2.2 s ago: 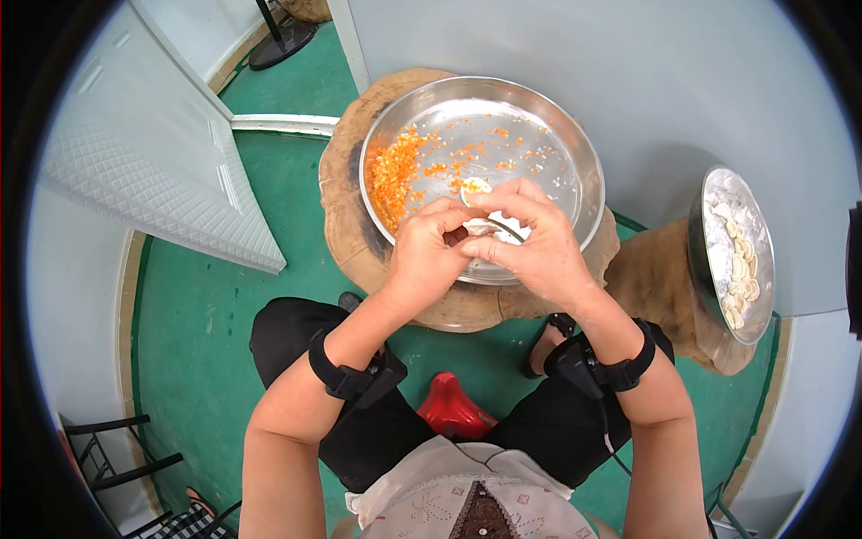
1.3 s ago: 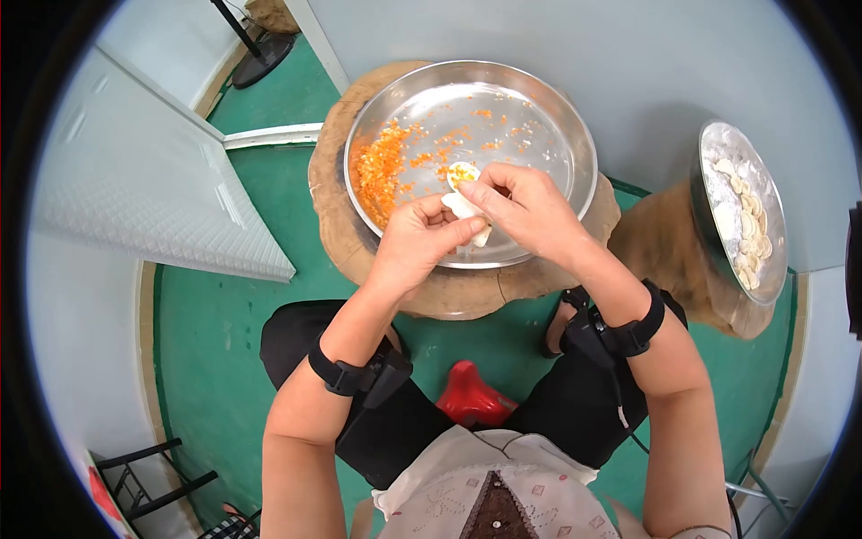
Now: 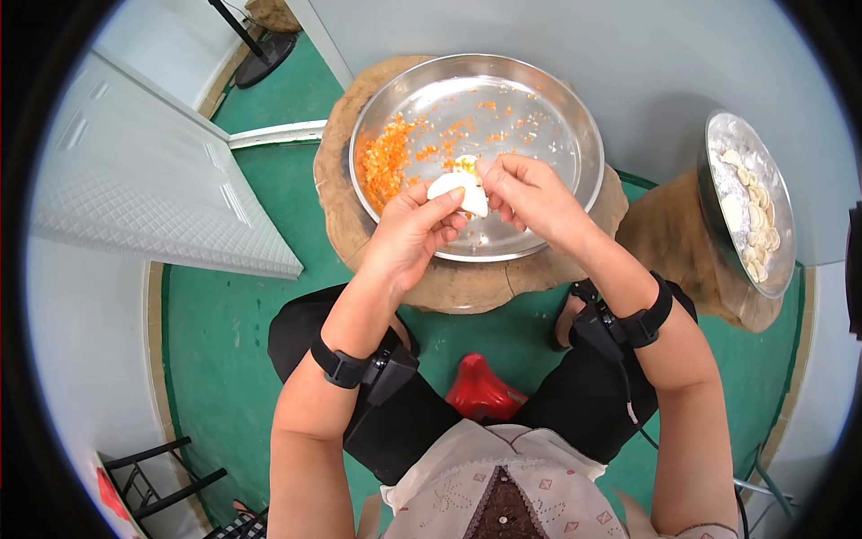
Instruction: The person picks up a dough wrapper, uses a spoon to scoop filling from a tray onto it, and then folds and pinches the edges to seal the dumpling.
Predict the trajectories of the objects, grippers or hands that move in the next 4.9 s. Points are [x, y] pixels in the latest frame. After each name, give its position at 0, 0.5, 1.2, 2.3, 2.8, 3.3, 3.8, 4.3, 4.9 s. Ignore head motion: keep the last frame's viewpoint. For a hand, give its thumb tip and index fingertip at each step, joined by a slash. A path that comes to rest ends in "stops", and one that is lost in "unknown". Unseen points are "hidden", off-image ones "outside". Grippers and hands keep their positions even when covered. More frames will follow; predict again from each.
left hand: [457, 194]/[464, 186] [446, 183]/[454, 181] [446, 183]/[455, 181] [448, 190]/[453, 182] [444, 187]/[450, 180] [452, 191]/[457, 184] [448, 188]/[451, 180] [452, 189]/[461, 187] [440, 185]/[441, 183]
right hand: [480, 165]/[492, 199] [491, 155]/[490, 197] [469, 185]/[482, 204] [469, 188]/[473, 217] [475, 173]/[477, 218] [480, 165]/[488, 203] [480, 165]/[488, 205] [477, 167]/[484, 198] [481, 186]/[472, 214]

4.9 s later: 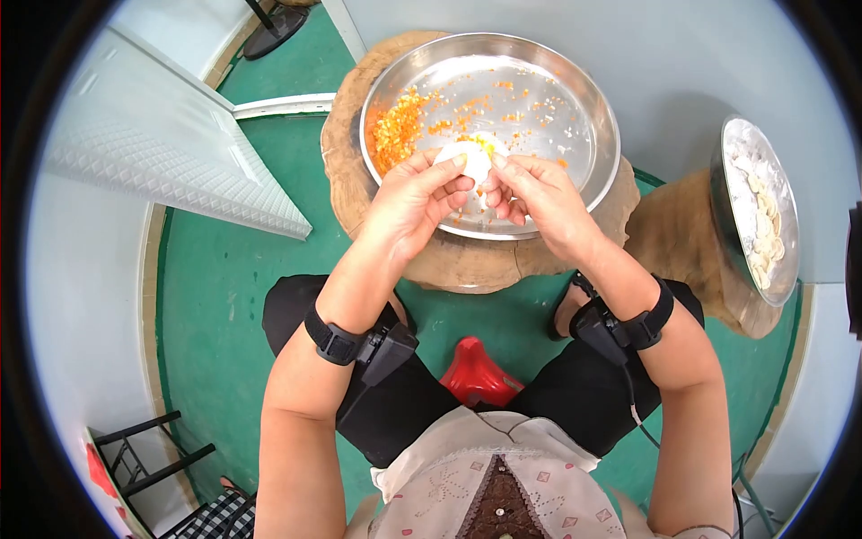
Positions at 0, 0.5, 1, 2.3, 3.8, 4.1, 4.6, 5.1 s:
white dough dumpling wrapper: [467, 160] [468, 158] [467, 158] [472, 163] [475, 176] [472, 176] [467, 180] [476, 182]
left hand: [457, 157]/[458, 156] [451, 157]/[453, 156] [461, 161]/[462, 155] [462, 163]/[467, 157] [468, 170]/[472, 160] [462, 162]/[467, 155] [463, 163]/[461, 167] [470, 173]/[480, 162]
right hand: [501, 160]/[489, 189] [490, 174]/[492, 185] [488, 170]/[491, 181] [492, 166]/[499, 182] [493, 175]/[498, 189] [487, 181]/[495, 198] [485, 182]/[499, 196] [494, 182]/[499, 197]

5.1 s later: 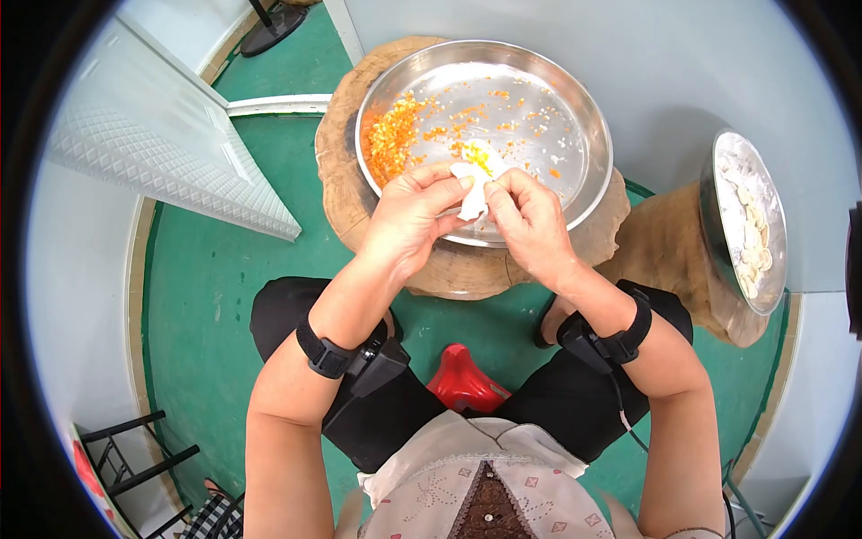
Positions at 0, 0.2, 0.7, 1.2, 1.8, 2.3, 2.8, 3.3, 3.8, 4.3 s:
white dough dumpling wrapper: [471, 190] [469, 186] [469, 198] [466, 200] [463, 203] [467, 203] [465, 202] [468, 202] [467, 203] [470, 215]
left hand: [467, 180]/[476, 170] [457, 175]/[463, 166] [465, 184]/[473, 178] [462, 180]/[472, 179] [466, 185]/[473, 179] [463, 184]/[473, 180] [465, 186]/[475, 183] [465, 183]/[473, 180] [465, 185]/[471, 183] [474, 194]/[480, 190]

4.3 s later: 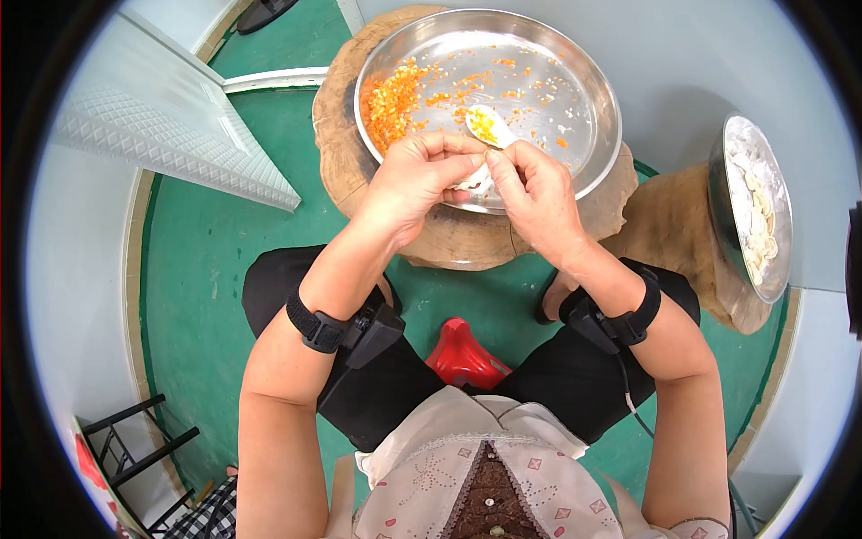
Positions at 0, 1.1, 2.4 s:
white dough dumpling wrapper: [475, 178] [474, 180] [471, 159]
left hand: [480, 155]/[486, 152] [476, 163]/[482, 159] [455, 135]/[474, 129]
right hand: [494, 158]/[502, 178] [499, 160]/[499, 188] [476, 174]/[491, 157]

